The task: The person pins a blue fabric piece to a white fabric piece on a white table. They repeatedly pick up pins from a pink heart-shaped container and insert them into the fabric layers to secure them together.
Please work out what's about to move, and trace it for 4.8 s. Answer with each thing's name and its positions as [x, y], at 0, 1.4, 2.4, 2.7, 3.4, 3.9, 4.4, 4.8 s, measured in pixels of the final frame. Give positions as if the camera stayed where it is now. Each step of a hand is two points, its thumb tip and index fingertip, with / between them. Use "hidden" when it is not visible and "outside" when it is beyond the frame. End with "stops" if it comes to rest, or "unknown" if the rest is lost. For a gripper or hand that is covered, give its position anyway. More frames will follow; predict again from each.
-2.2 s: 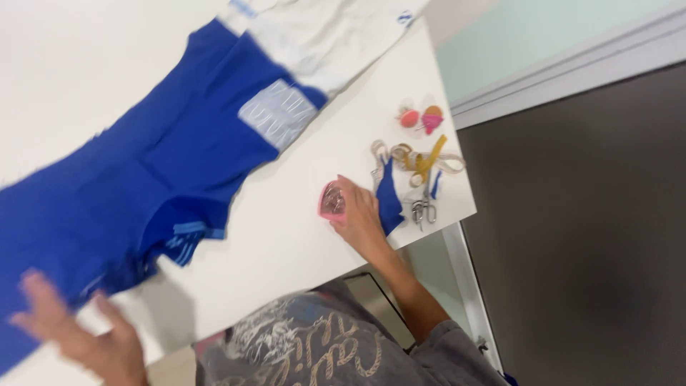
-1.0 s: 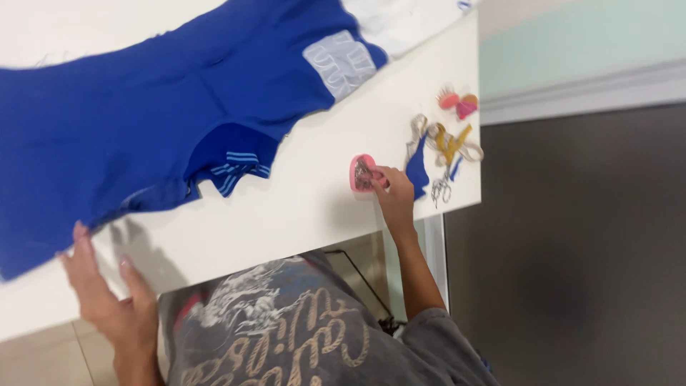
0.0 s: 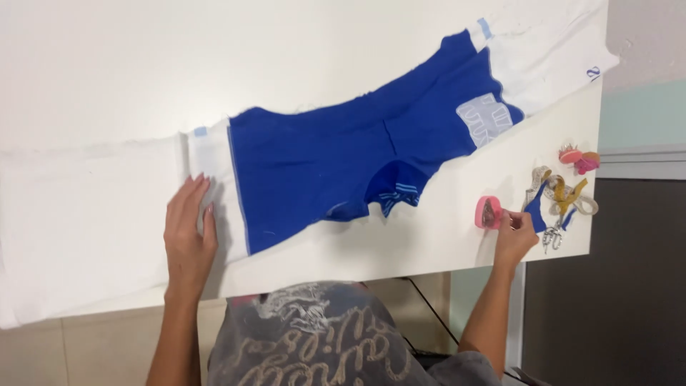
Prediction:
blue and white garment: [338, 155] [338, 155] [330, 154] [333, 154] [336, 150] [358, 158] [341, 158] [340, 161]
left hand: [211, 205]/[209, 180] [359, 216]/[357, 216] [354, 216]/[352, 205] [362, 215]/[356, 204] [366, 214]/[362, 209] [362, 145]/[360, 138] [372, 116]/[366, 103] [382, 131]/[369, 113]
right hand: [504, 213]/[508, 214] [378, 231]/[377, 228] [377, 190]/[378, 190] [378, 202]/[378, 201] [374, 220]/[377, 218] [391, 144]/[391, 144] [385, 141]/[386, 146] [385, 142]/[387, 144]

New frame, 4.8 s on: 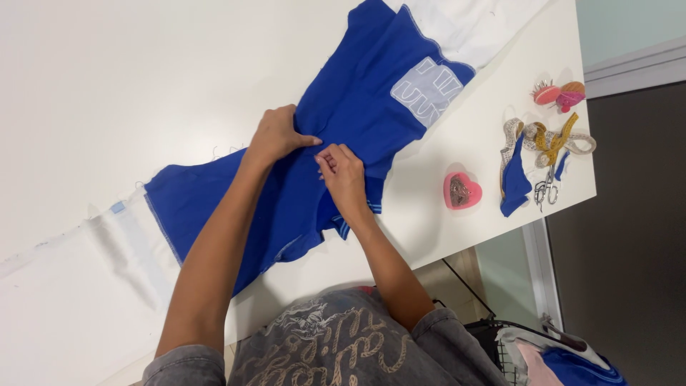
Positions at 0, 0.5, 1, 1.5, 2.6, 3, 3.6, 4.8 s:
left hand: [317, 140]/[299, 124] [312, 146]/[300, 124] [310, 148]/[301, 126] [310, 145]/[304, 125] [235, 190]/[224, 167] [170, 234]/[125, 220] [246, 209]/[225, 181] [246, 245]/[230, 223]
right hand: [317, 157]/[319, 159] [322, 156]/[324, 154] [324, 157]/[325, 158] [320, 159]/[322, 159] [318, 125]/[327, 94] [318, 120]/[330, 87] [464, 194]/[466, 191] [453, 189]/[454, 190]

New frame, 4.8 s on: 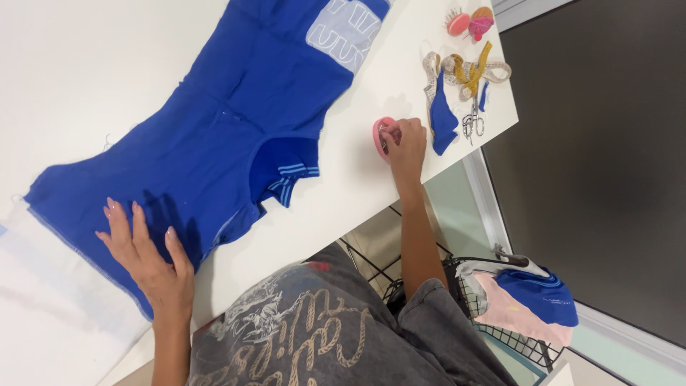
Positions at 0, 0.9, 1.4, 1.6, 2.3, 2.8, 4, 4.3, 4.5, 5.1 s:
blue and white garment: [188, 155] [188, 155] [188, 155] [188, 155] [201, 141] [178, 163] [179, 155] [184, 154] [183, 155] [180, 165]
silver straight pin: hidden hidden [215, 208] [205, 198] [110, 172] [71, 179] [59, 187] [55, 186] [55, 186] [75, 171]
left hand: [165, 229]/[136, 206] [137, 263]/[100, 244] [110, 225]/[83, 197] [112, 204]/[79, 177] [104, 176]/[89, 163] [69, 176]/[69, 165] [66, 172]/[70, 162] [74, 174]/[79, 164] [71, 176]/[76, 163] [108, 205]/[87, 167]
right hand: [387, 132]/[389, 133] [403, 135]/[408, 134] [221, 208]/[228, 203] [206, 196]/[213, 191] [122, 180]/[134, 179] [77, 189]/[86, 191] [69, 192]/[76, 194] [65, 191]/[77, 194] [62, 189]/[78, 191] [194, 117]/[210, 81]

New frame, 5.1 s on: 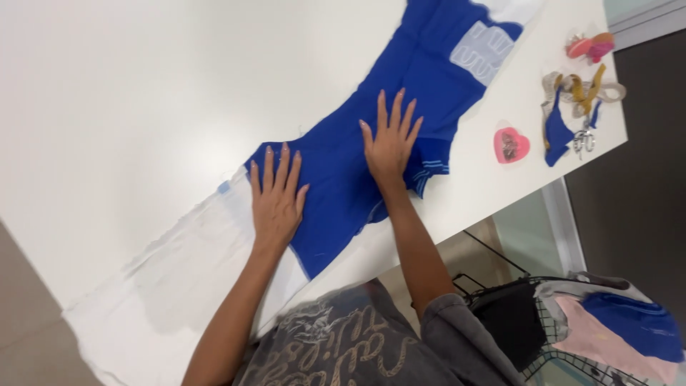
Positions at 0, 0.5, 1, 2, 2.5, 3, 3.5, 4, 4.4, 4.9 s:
blue and white garment: [348, 155] [358, 146] [364, 148] [364, 148] [364, 148] [364, 148] [364, 148] [359, 151] [357, 150] [349, 147]
silver straight pin: [288, 148] [300, 136] stops
silver straight pin: hidden hidden hidden hidden hidden hidden [192, 271] [198, 269] [208, 262] [215, 262]
left hand: [309, 180]/[301, 150] [315, 197]/[303, 165] [235, 272]/[213, 251] [232, 286]/[212, 268] [236, 286]/[215, 268] [197, 320]/[173, 310] [95, 326]/[52, 325] [94, 321]/[77, 318] [84, 320]/[67, 318] [83, 333]/[60, 328]
right hand: [361, 118]/[381, 90] [382, 105]/[402, 75] [511, 147]/[516, 145] [516, 152]/[518, 140] [523, 145]/[519, 141] [488, 139]/[491, 135] [195, 272]/[189, 266] [200, 269]/[201, 264] [214, 259]/[216, 257] [224, 265]/[222, 261]

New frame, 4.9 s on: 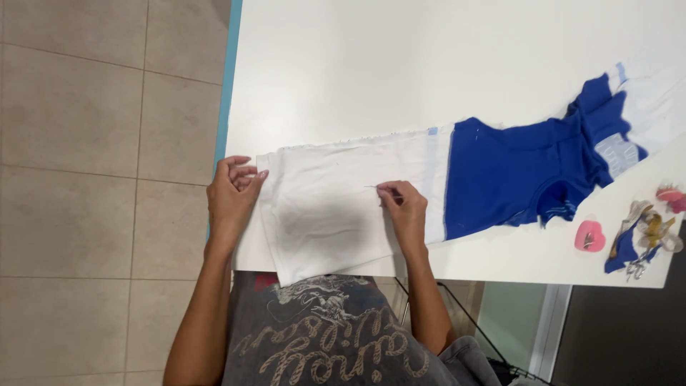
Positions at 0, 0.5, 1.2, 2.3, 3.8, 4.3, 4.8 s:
silver straight pin: [372, 187] [377, 191] [256, 193] [264, 191] [251, 181] [261, 184] [246, 182]
left hand: [265, 173]/[243, 159] [265, 167]/[264, 167] [260, 163]/[252, 158] [259, 164]/[254, 158] [253, 168]/[233, 146] [261, 184]/[243, 165] [247, 164]/[227, 158]
right hand: [377, 193]/[378, 189] [380, 197]/[381, 192] [259, 197]/[261, 194] [266, 193]/[271, 193] [254, 185]/[263, 182] [261, 182]/[271, 184] [250, 186]/[269, 191]

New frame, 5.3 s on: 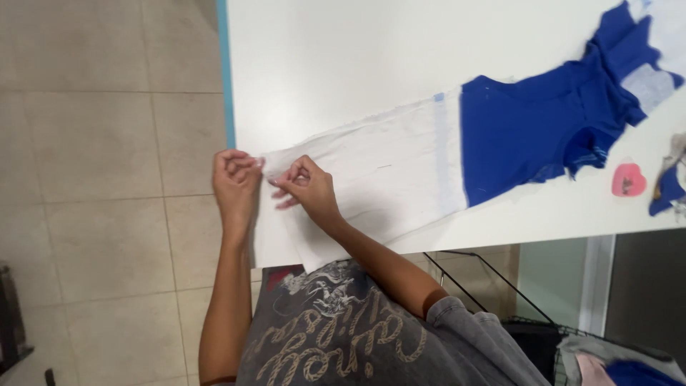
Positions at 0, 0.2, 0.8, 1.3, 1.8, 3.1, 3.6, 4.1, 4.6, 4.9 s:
silver straight pin: [384, 166] [385, 167] [390, 169] [310, 158] [309, 156] hidden hidden hidden hidden hidden
left hand: [259, 162]/[240, 154] [252, 156]/[245, 145] [304, 152]/[290, 145] [302, 150]/[300, 144] [304, 152]/[301, 148] [354, 176]/[357, 147] [398, 178]/[394, 152] [460, 191]/[455, 169] [474, 193]/[462, 170] [466, 192]/[462, 170]
right hand: [275, 183]/[294, 182] [356, 170]/[362, 163] [390, 168]/[395, 169] [310, 166]/[313, 161] [304, 170]/[310, 156] [413, 183]/[414, 185] [678, 202]/[679, 198] [627, 187]/[635, 188] [622, 184]/[628, 182] [639, 183]/[641, 188]

